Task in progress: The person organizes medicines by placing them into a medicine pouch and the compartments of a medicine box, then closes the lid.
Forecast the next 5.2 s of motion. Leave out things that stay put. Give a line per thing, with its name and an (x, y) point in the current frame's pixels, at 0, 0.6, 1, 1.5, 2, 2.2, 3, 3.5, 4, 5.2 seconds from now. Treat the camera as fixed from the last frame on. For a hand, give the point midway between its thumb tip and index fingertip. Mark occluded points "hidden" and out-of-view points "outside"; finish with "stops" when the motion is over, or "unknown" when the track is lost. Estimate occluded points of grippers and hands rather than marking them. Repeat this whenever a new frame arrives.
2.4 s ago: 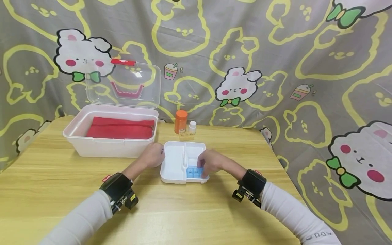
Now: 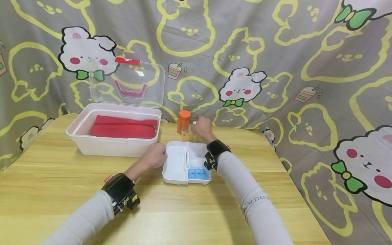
small white medicine bottle: (194, 127) (195, 127) (197, 128) (198, 132) (199, 146) (199, 155) (197, 160) stops
right hand: (196, 123) (196, 124) (198, 122) (199, 126) (198, 141) (200, 150) (204, 161) (204, 163) (200, 151) (195, 137)

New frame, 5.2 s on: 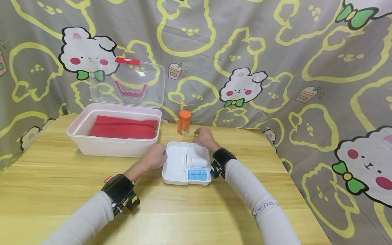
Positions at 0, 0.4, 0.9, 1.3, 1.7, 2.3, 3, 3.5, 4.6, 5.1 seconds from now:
yellow pill organizer: (189, 137) (190, 137) (193, 138) (196, 141) (197, 149) (197, 149) stops
right hand: (195, 137) (196, 138) (200, 135) (203, 141) (203, 149) (202, 150) (202, 149) (204, 148) (209, 155) (209, 156)

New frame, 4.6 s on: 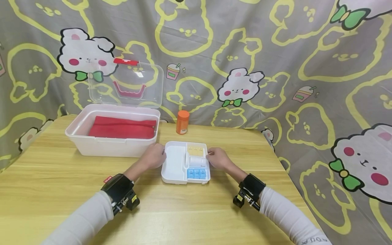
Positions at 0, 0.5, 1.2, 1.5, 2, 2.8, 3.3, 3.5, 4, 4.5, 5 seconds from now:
left hand: (163, 156) (163, 156) (167, 154) (173, 146) (178, 113) (186, 114) (186, 116) (185, 115) (185, 118) (185, 121) (184, 117)

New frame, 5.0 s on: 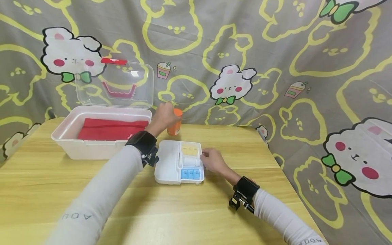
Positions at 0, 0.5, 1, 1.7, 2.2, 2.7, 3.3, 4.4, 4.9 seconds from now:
orange medicine bottle: (175, 122) (176, 140) (172, 156) (167, 164) (167, 165) (165, 169) stops
left hand: (176, 117) (178, 130) (175, 143) (171, 150) (172, 152) (172, 146) (183, 153) (183, 156) (183, 157)

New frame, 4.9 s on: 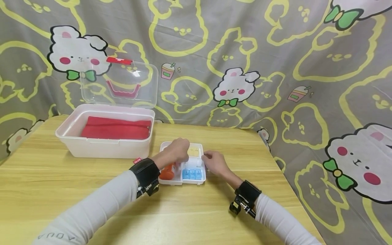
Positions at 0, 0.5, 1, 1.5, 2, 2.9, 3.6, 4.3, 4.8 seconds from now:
blue pill organizer: (192, 174) (192, 174) (192, 167) (193, 146) (178, 130) (127, 110) (109, 117) (105, 125) (104, 128)
small white medicine bottle: (194, 162) (194, 162) (194, 156) (195, 136) (182, 120) (132, 101) (113, 108) (110, 116) (110, 119)
yellow pill organizer: (194, 152) (194, 152) (193, 146) (195, 125) (184, 110) (137, 92) (117, 98) (115, 106) (116, 109)
orange medicine bottle: (168, 170) (168, 170) (167, 162) (167, 141) (151, 122) (105, 102) (86, 109) (81, 117) (83, 117)
white compartment tray: (181, 163) (181, 163) (181, 157) (182, 136) (168, 120) (120, 101) (101, 109) (97, 116) (98, 119)
left hand: (185, 158) (184, 158) (184, 151) (184, 128) (171, 111) (121, 90) (98, 99) (93, 108) (94, 110)
right hand: (203, 156) (203, 155) (204, 150) (207, 131) (198, 121) (160, 124) (150, 125) stops

